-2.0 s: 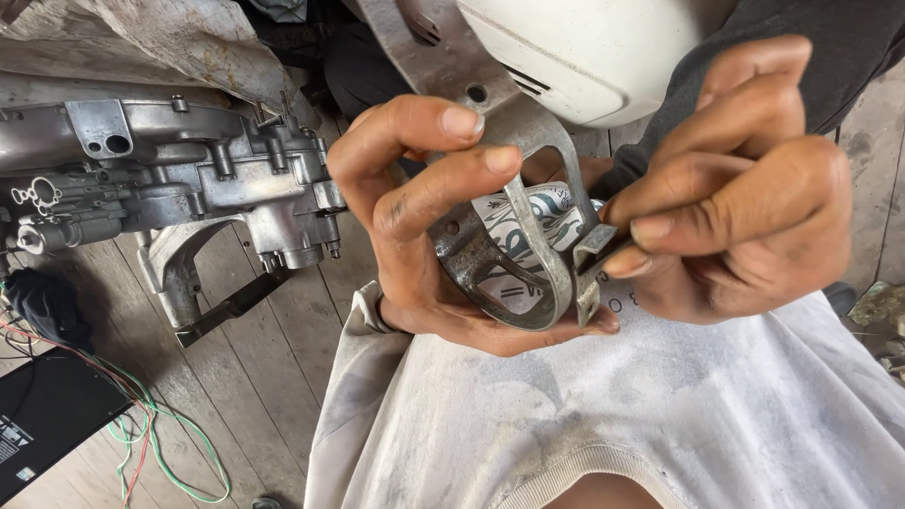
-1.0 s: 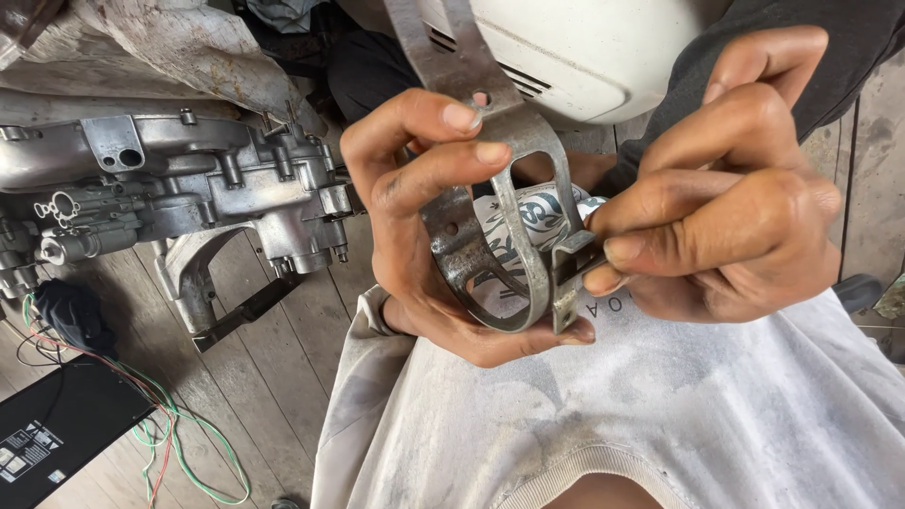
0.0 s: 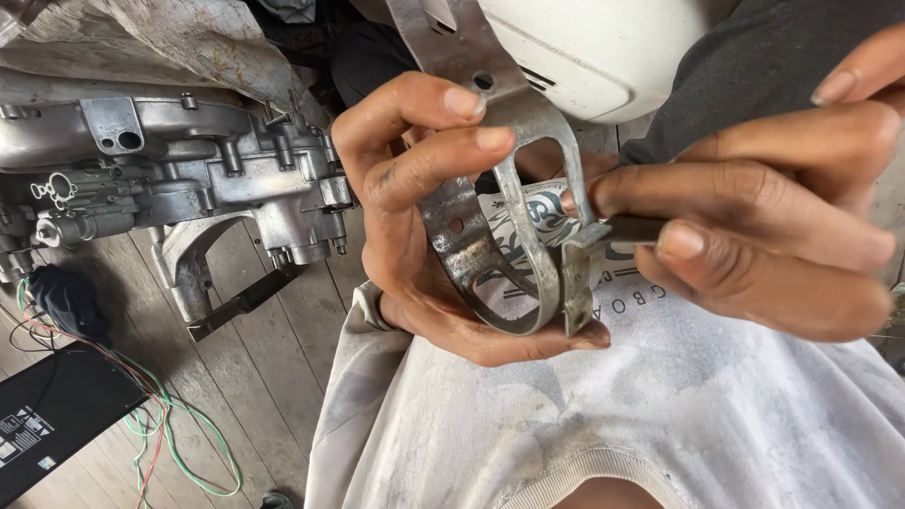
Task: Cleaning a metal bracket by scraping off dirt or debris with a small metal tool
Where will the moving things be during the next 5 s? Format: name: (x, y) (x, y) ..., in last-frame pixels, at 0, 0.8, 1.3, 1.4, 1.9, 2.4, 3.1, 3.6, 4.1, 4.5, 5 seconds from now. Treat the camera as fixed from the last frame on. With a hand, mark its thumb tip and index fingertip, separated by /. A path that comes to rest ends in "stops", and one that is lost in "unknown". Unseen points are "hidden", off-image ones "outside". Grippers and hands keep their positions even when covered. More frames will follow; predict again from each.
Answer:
curved slotted metal bracket: (509, 187) (516, 188) (518, 181) (518, 173) (519, 174) (515, 168) (502, 160) (506, 170) (509, 170) (509, 165) (514, 154)
small flat metal scraper: (633, 229) (621, 239) (629, 230) (629, 223) (606, 221) (615, 212) (584, 199) (576, 221) (569, 211) (569, 206) (576, 189)
left hand: (607, 335)/(496, 149) (630, 341)/(500, 151) (627, 335)/(501, 142) (627, 339)/(500, 123) (619, 324)/(506, 128) (620, 319)/(493, 119) (599, 302)/(481, 105) (595, 314)/(490, 128) (593, 305)/(490, 122) (589, 299)/(493, 124) (576, 289)/(496, 100)
right hand: (636, 221)/(617, 195) (631, 257)/(615, 257) (650, 260)/(623, 204) (636, 237)/(608, 236) (625, 245)/(611, 238) (595, 221)/(596, 217) (566, 221)/(580, 200) (584, 235)/(601, 244) (596, 233)/(616, 207) (593, 228)/(614, 204) (585, 207)/(594, 194)

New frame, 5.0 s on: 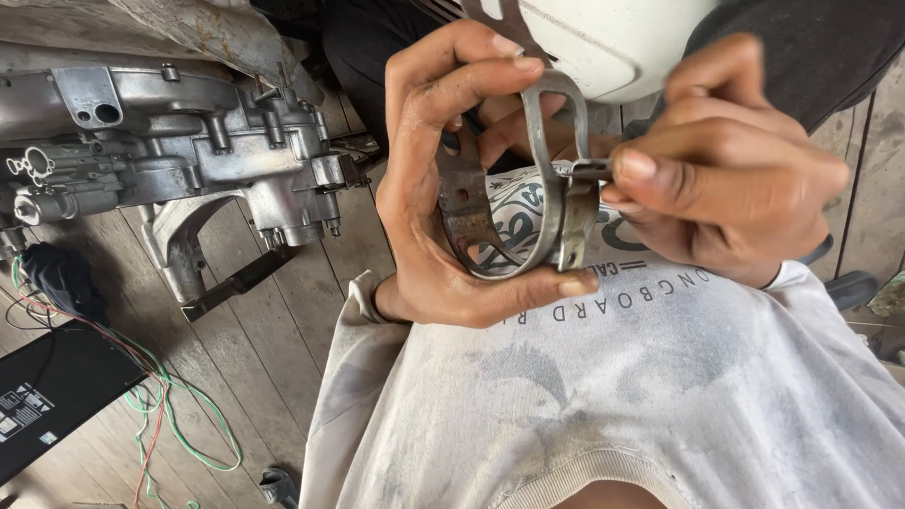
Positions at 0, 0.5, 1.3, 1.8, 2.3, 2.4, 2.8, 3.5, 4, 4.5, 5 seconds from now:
curved slotted metal bracket: (536, 134) (550, 138) (550, 144) (554, 145) (581, 156) (581, 157) (572, 155) (581, 160) stops
small flat metal scraper: (597, 174) (622, 189) (608, 208) (601, 222) (681, 218) (667, 221) (647, 210) (625, 232) (657, 214) stops
left hand: (598, 286)/(519, 71) (595, 320)/(544, 70) (592, 327)/(545, 84) (594, 343)/(549, 89) (616, 356)/(577, 88) (622, 355)/(576, 88) (623, 344)/(571, 95) (625, 345)/(578, 101) (621, 357)/(579, 93) (632, 353)/(587, 105) (630, 354)/(584, 98)
right hand: (605, 194)/(618, 180) (615, 190)/(647, 203) (632, 207)/(649, 202) (627, 236)/(643, 217) (641, 212)/(728, 209) (626, 241)/(687, 241) (632, 242)/(661, 229) (635, 253)/(662, 233) (620, 219)/(676, 233) (645, 239)/(687, 220) (633, 230)/(685, 218)

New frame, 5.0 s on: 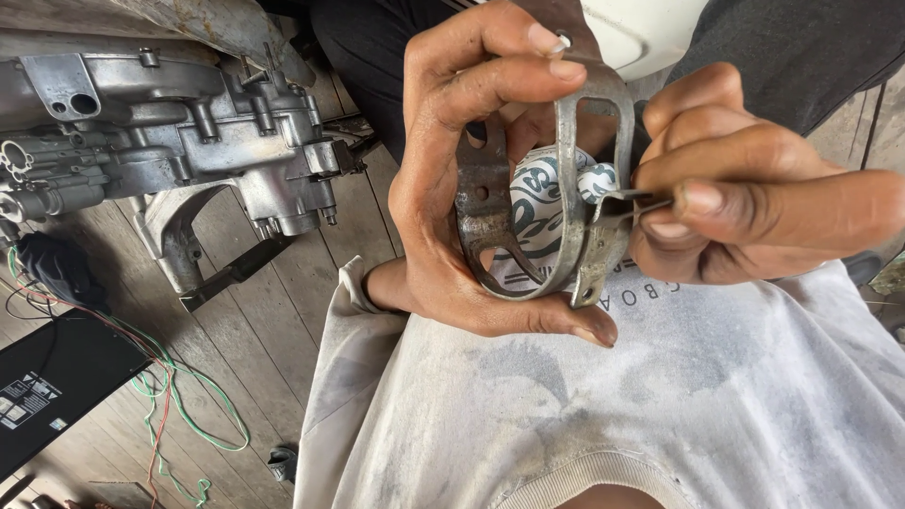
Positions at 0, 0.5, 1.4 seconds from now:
small flat metal scraper: (649, 206) (628, 197) (743, 193)
left hand: (622, 355)/(560, 77) (622, 346)/(556, 85) (625, 351)/(542, 66)
right hand: (630, 217)/(683, 206) (634, 222)/(662, 204) (679, 205)/(732, 200)

